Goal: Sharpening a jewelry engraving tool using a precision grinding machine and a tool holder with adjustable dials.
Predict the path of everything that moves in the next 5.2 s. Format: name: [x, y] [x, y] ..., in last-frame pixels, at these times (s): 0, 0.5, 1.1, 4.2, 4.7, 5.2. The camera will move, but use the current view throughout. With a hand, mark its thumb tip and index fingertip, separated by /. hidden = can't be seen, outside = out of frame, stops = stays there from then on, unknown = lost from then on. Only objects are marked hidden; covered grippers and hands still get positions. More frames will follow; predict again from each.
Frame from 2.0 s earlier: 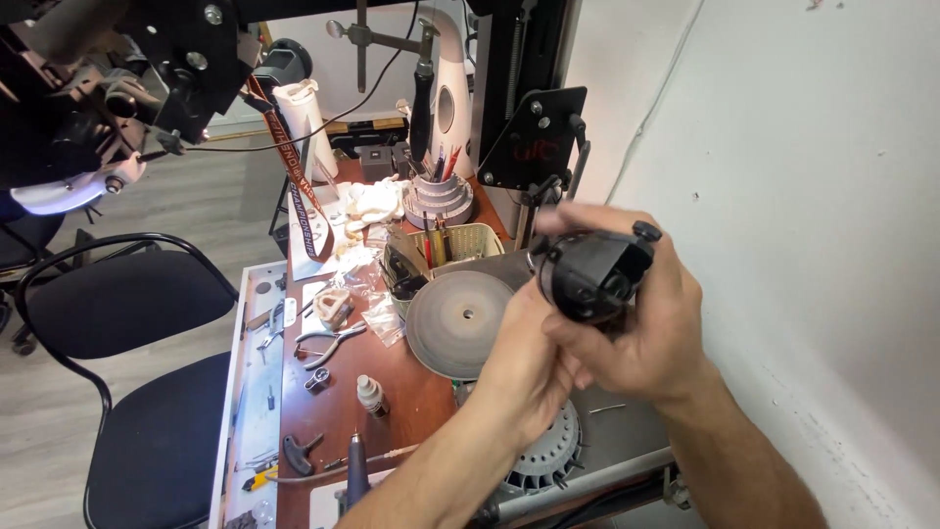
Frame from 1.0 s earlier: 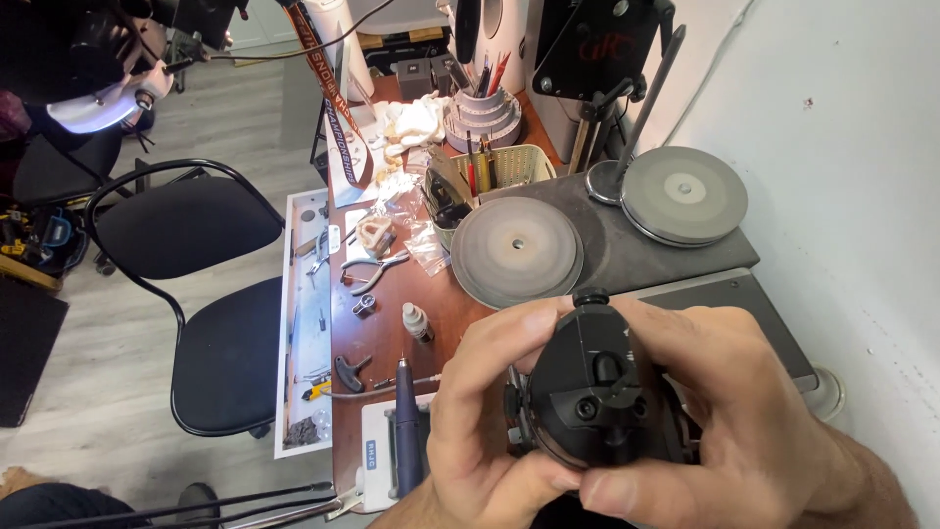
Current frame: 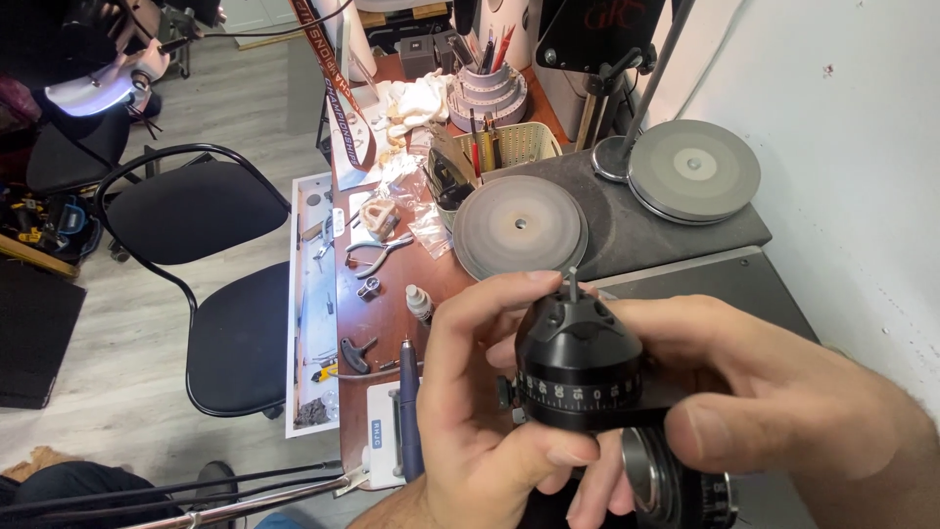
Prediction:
black tool holder with graduated dials: [602, 404] [607, 367] [596, 340] hidden hidden [284, 263]
left hand: [588, 445]/[537, 283] [563, 382]/[530, 264] [557, 348]/[528, 235] unknown
right hand: [678, 420]/[506, 372] [637, 353]/[541, 396] [614, 342]/[536, 353] unknown

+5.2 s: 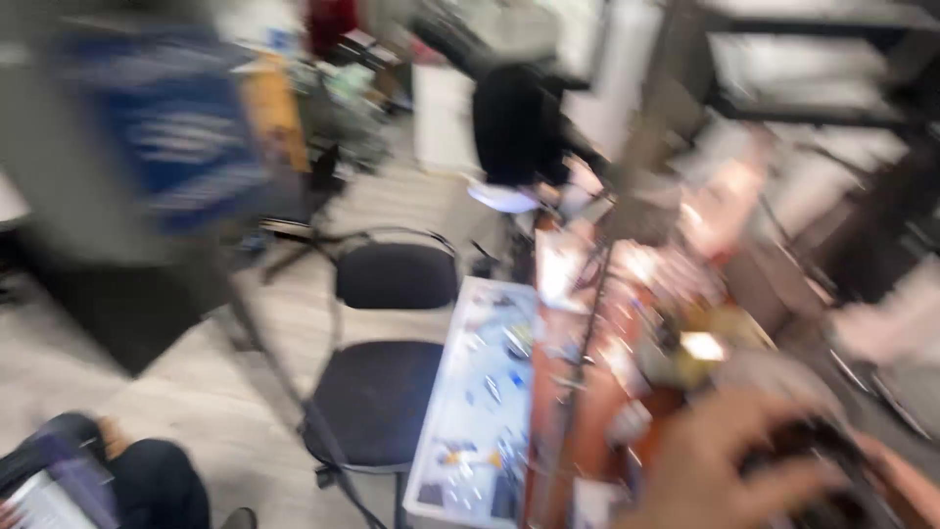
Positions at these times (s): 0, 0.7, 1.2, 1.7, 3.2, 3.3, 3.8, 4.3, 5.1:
black tool holder with graduated dials: [815, 467] outside outside outside outside outside outside outside outside
left hand: [819, 455]/[814, 394] outside outside outside outside outside outside outside outside
right hand: [832, 503]/[853, 391] outside outside outside outside outside outside outside outside

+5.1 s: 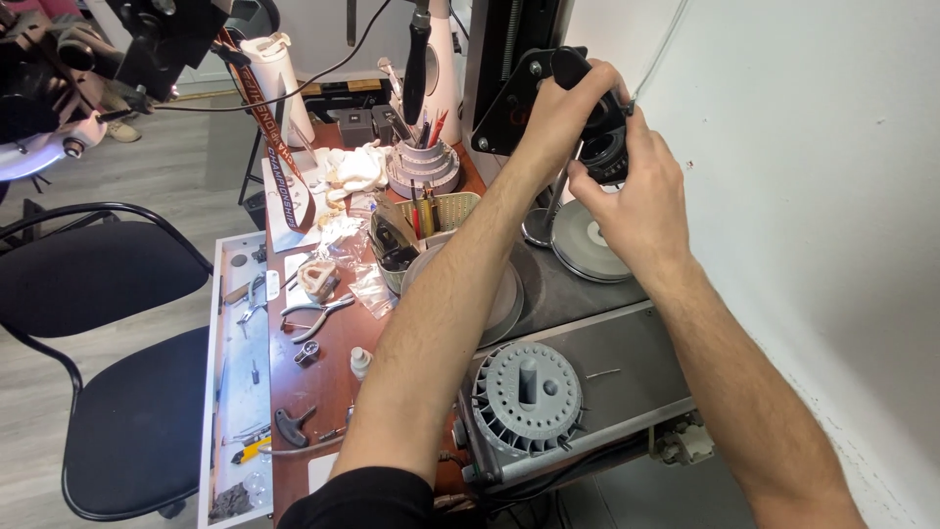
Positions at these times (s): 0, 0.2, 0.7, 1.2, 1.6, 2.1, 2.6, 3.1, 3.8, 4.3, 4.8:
black tool holder with graduated dials: [602, 125] [600, 121] [605, 120] [600, 121] [597, 122] [599, 124] [587, 122] [592, 123] [578, 159] [568, 166] [565, 170]
left hand: [618, 84]/[616, 105] [592, 27]/[624, 95] [605, 54]/[606, 89] [608, 62]/[596, 92] [605, 47]/[613, 95] [607, 59]/[618, 100] [565, 44]/[596, 68] [592, 43]/[600, 54] [568, 92]/[573, 94] [563, 99]/[570, 125] [565, 114]/[579, 140]
right hand: [575, 165]/[611, 101] [579, 162]/[605, 115] [579, 161]/[606, 138] [569, 161]/[608, 114] [577, 189]/[620, 109] [616, 144]/[621, 106] [594, 105]/[605, 79] [592, 97]/[600, 103] [577, 144]/[588, 124] [617, 195]/[607, 187] [678, 302]/[659, 301]

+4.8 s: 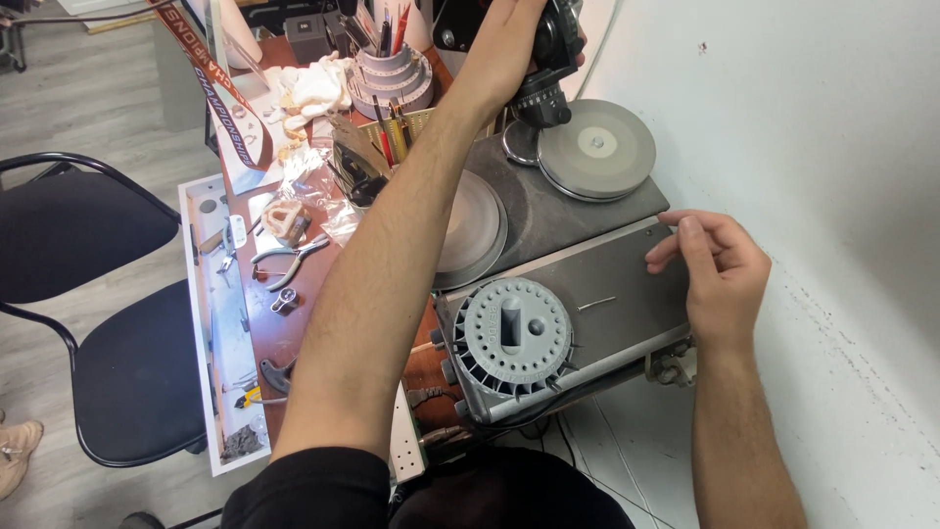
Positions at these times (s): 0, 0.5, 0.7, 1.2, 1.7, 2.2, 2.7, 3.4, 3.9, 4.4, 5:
black tool holder with graduated dials: [549, 62] [542, 63] [542, 61] [536, 57] [534, 55] [535, 52] [533, 53] [533, 48] [532, 61] [525, 83] [521, 108]
left hand: outside/[566, 18] outside/[570, 29] outside/[574, 37] outside/[571, 28] outside/[577, 31] outside/[573, 34] outside/[571, 32] outside/[561, 3] outside/[553, 14] outside/[548, 43] [539, 30]/[544, 70]
right hand: [686, 218]/[663, 219] [679, 224]/[654, 230] [676, 225]/[651, 232] [670, 231]/[648, 238] [666, 230]/[645, 238] stops

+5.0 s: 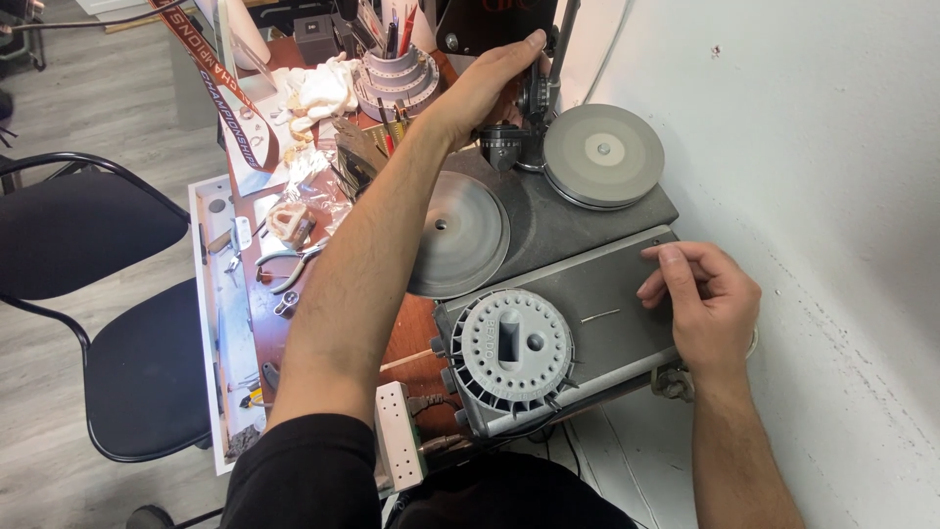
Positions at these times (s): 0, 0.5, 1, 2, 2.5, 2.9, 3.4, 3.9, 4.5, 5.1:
left hand: [543, 34]/[549, 75] [538, 43]/[545, 86] [534, 46]/[543, 88] [535, 47]/[542, 87] [534, 47]/[543, 85] [533, 44]/[541, 85] [532, 46]/[543, 85] [532, 46]/[547, 84] [528, 42]/[541, 84] [524, 42]/[537, 85]
right hand: [668, 247]/[646, 256] [670, 248]/[648, 257] [666, 234]/[647, 240] [563, 24]/[563, 42] [553, 45]/[575, 84] [550, 45]/[562, 77] [550, 47]/[548, 76] [549, 47]/[545, 70] [548, 45]/[552, 81] [543, 48]/[544, 79]

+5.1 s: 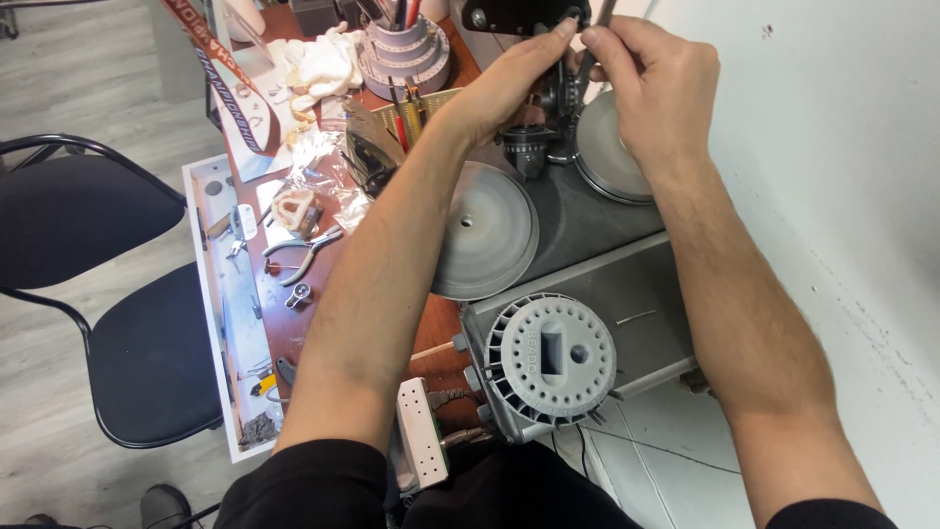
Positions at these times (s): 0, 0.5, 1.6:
right hand: [593, 29]/[590, 64] [594, 33]/[589, 50] [579, 61]/[589, 48]

